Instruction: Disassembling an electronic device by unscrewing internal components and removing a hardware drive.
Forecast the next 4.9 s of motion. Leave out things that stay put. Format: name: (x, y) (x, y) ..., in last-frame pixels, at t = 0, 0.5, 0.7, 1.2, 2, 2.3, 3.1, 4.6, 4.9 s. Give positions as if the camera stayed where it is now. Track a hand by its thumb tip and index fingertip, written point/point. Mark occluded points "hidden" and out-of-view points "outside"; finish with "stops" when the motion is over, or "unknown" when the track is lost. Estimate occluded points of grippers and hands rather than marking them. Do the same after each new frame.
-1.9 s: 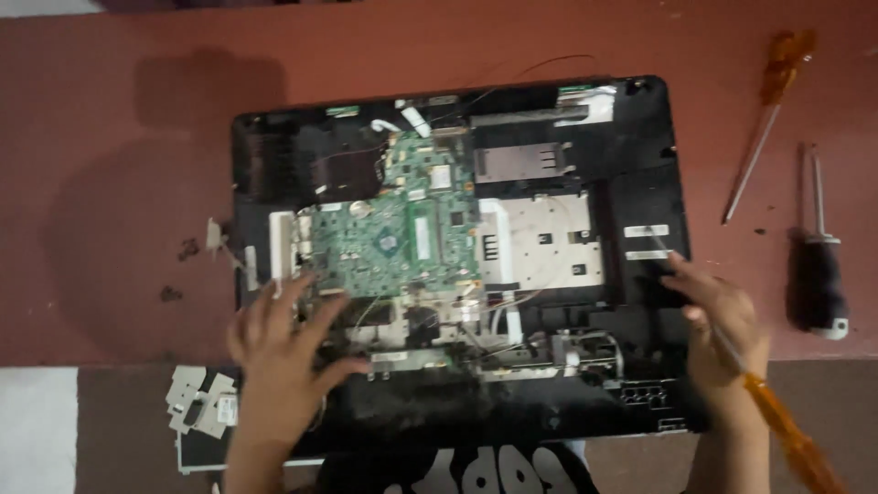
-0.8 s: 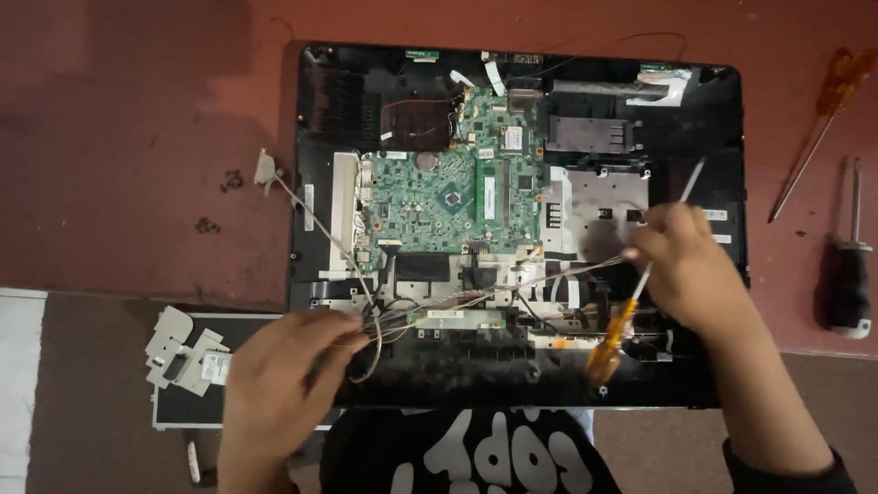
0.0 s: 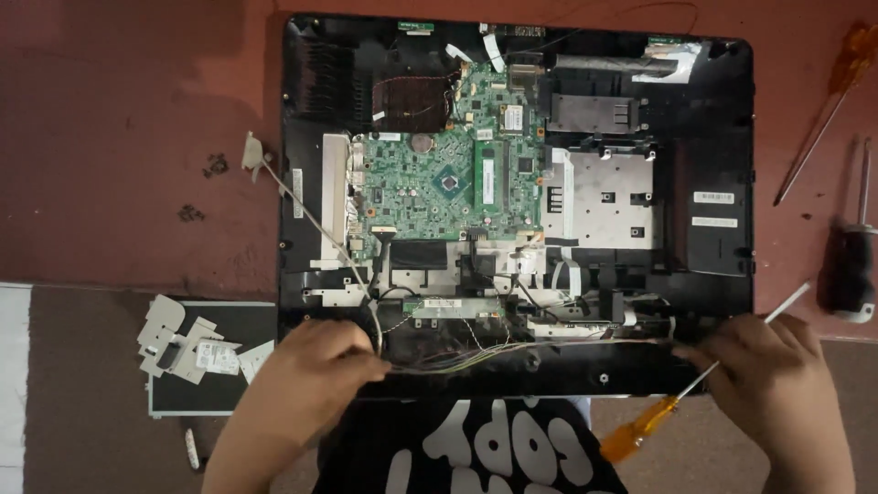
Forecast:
orange-handled screwdriver: (678, 398) (661, 407) (655, 406) (712, 427) (664, 398) (671, 396) (696, 396) (658, 401) (654, 397)
bundle of thin multicolored wires: (514, 349) (517, 356) (516, 348) (514, 344) (529, 339) (520, 336) (535, 360) (507, 355) (499, 349)
left hand: (367, 368)/(379, 372) (362, 385)/(383, 377) (363, 388)/(391, 370) (364, 372)/(370, 348) (430, 320)/(431, 318) (368, 330)/(373, 330) (405, 402)/(403, 412) (355, 377)/(361, 375) (293, 379)/(327, 362)
right hand: (689, 357)/(719, 361) (687, 383)/(690, 378) (696, 384)/(684, 383) (736, 378)/(772, 339) (677, 351)/(667, 324) (723, 342)/(691, 337) (787, 359)/(741, 358) (734, 362)/(689, 366) (727, 361)/(683, 364)

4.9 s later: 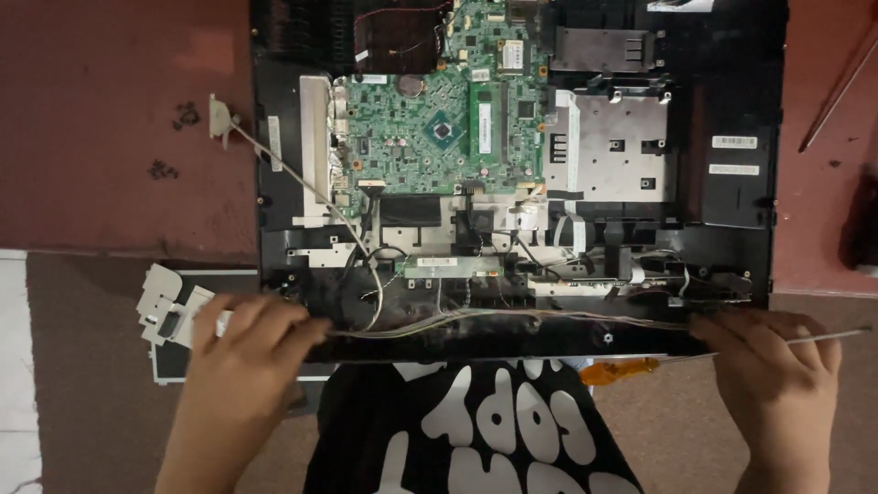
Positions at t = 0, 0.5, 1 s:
orange-handled screwdriver: (663, 361) (681, 365) (687, 364)
left hand: (286, 347)/(319, 329) (308, 316)/(320, 325) (351, 298)/(344, 308)
right hand: (742, 323)/(695, 326) (771, 338)/(718, 336) (759, 322)/(726, 322)

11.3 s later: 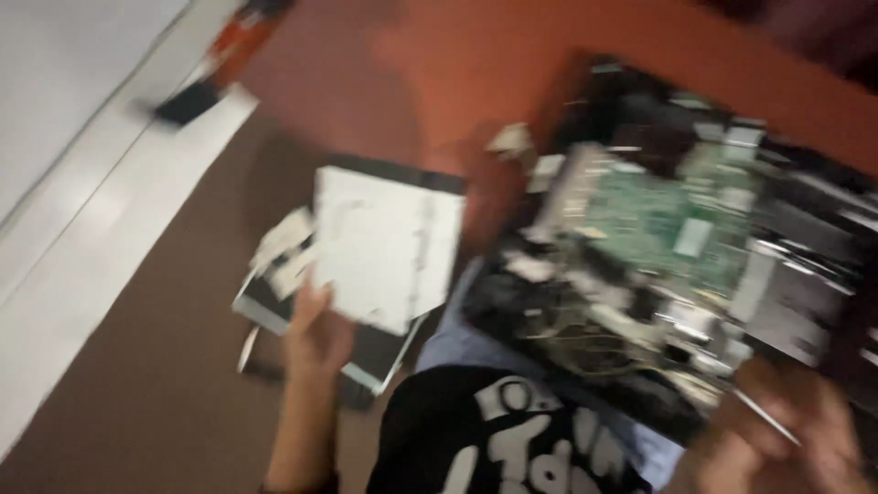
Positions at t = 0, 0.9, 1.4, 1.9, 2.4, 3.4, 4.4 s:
orange-handled screwdriver: (782, 429) outside outside outside outside outside outside
open black computer chassis with motherboard: (693, 261) (693, 261) (657, 264) (648, 277) (656, 285) (650, 282) (642, 288)
silver optical drive with black bezel: (386, 243) outside outside outside outside outside (824, 320)
left hand: (332, 289)/(321, 254) outside outside outside outside outside (780, 380)/(772, 326)
right hand: (812, 455)/(840, 466) outside outside outside outside outside outside/(833, 388)

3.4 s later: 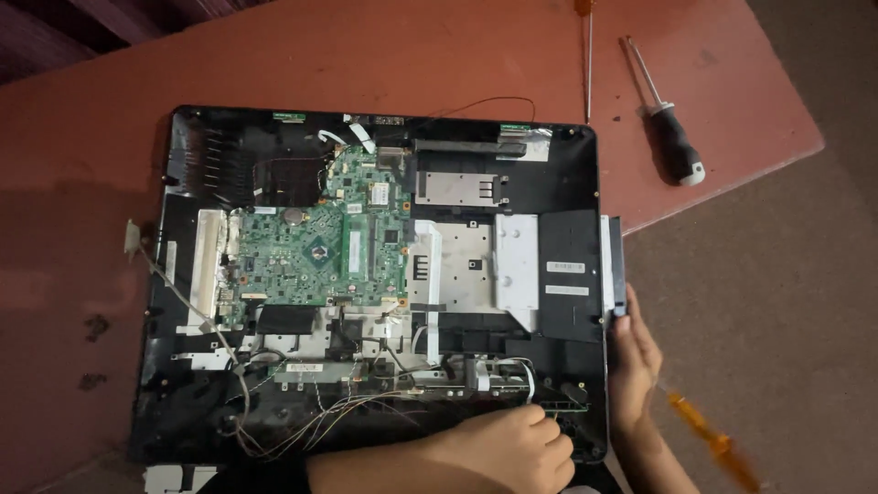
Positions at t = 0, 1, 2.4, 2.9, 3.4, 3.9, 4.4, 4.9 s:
orange-handled screwdriver: (669, 394) (676, 354) (683, 342) (679, 346) (702, 312) (780, 320) (787, 382) (814, 417)
open black computer chassis with motherboard: (377, 288) (388, 290) (395, 291) (394, 289) (389, 295) (378, 304) (374, 274) (386, 276)
silver optical drive with black bezel: (553, 270) (492, 274) (478, 268) stops
tiny black screw: hidden (621, 99) (621, 99) (621, 99) (638, 155) (657, 214) (676, 276) (681, 288)
left hand: (569, 464)/(540, 469) (470, 351)/(445, 304) (438, 318)/(420, 313) (422, 314)/(411, 314) (157, 309)/(126, 295) (152, 344)/(154, 324) (153, 338)/(150, 315) (153, 344)/(147, 308)
right hand: (619, 324)/(623, 292) (609, 313)/(573, 305) (616, 316)/(580, 303) (613, 317)/(581, 307) (629, 284)/(612, 322) (712, 253)/(729, 248) (712, 305)/(720, 320) (710, 304)/(705, 312)

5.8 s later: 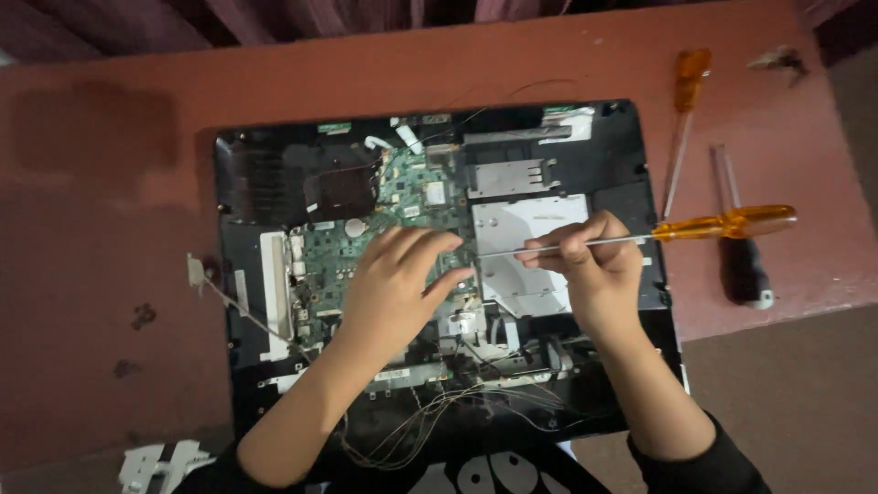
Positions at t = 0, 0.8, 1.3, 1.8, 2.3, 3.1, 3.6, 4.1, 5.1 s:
orange-handled screwdriver: (653, 235) (628, 226) (629, 245) (634, 247) (671, 272) (565, 199) (553, 202) (531, 221) (502, 249)
tiny black screw: (477, 257) (457, 249) (453, 243) (456, 234) (454, 193) (456, 237) (454, 238) hidden hidden
left hand: (465, 272)/(459, 239) (460, 270)/(466, 261) (449, 265)/(457, 267) (453, 256)/(457, 248) (456, 276)/(443, 261) (427, 265)/(434, 277) (433, 267)/(438, 271) stops
right hand: (570, 236)/(573, 246) (564, 239)/(564, 251) (537, 253)/(546, 258) (542, 250)/(549, 255) (577, 253)/(579, 250) (504, 217)/(499, 224) (487, 221)/(493, 225) (473, 233)/(484, 233) (475, 256)/(471, 252)

